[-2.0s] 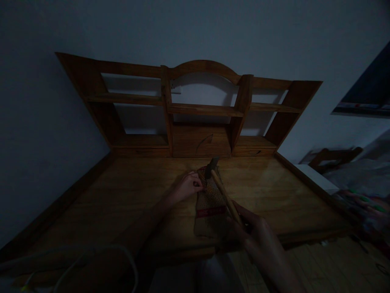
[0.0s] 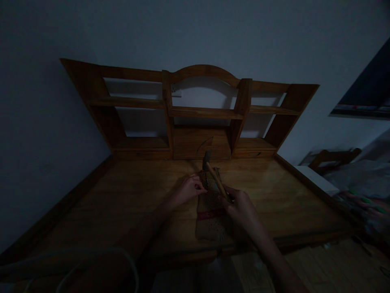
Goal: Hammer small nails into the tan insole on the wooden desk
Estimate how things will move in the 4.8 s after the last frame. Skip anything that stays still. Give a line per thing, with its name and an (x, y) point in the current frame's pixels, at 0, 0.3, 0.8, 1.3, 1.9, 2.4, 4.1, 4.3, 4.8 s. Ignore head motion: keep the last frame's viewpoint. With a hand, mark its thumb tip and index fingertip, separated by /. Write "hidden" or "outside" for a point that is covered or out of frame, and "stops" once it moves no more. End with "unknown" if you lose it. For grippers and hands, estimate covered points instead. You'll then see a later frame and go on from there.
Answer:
wooden-handled hammer: (217, 180) (218, 179) (220, 182) hidden (372, 246) outside hidden hidden (300, 191)
tan insole with red stripe: (210, 207) (210, 207) (210, 207) (210, 207) (217, 207) (249, 193) (285, 187) stops
left hand: (207, 192)/(204, 191) (207, 191)/(204, 191) (207, 191)/(204, 191) (200, 177)/(198, 176) (205, 206)/(192, 188) (245, 223)/(222, 187) (182, 232)/(177, 214) stops
right hand: (222, 198)/(217, 189) (221, 196)/(217, 189) (222, 196)/(218, 191) (247, 204)/(248, 193) (298, 235)/(287, 220) (333, 244)/(323, 229) unknown

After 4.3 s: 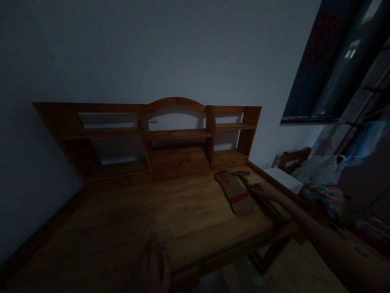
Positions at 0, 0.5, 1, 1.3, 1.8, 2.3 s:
wooden-handled hammer: hidden (250, 189) (240, 180) stops
left hand: (162, 258)/(158, 239) (163, 256)/(156, 239) (161, 257)/(157, 239) (162, 256)/(157, 239) (156, 267)/(165, 255) unknown

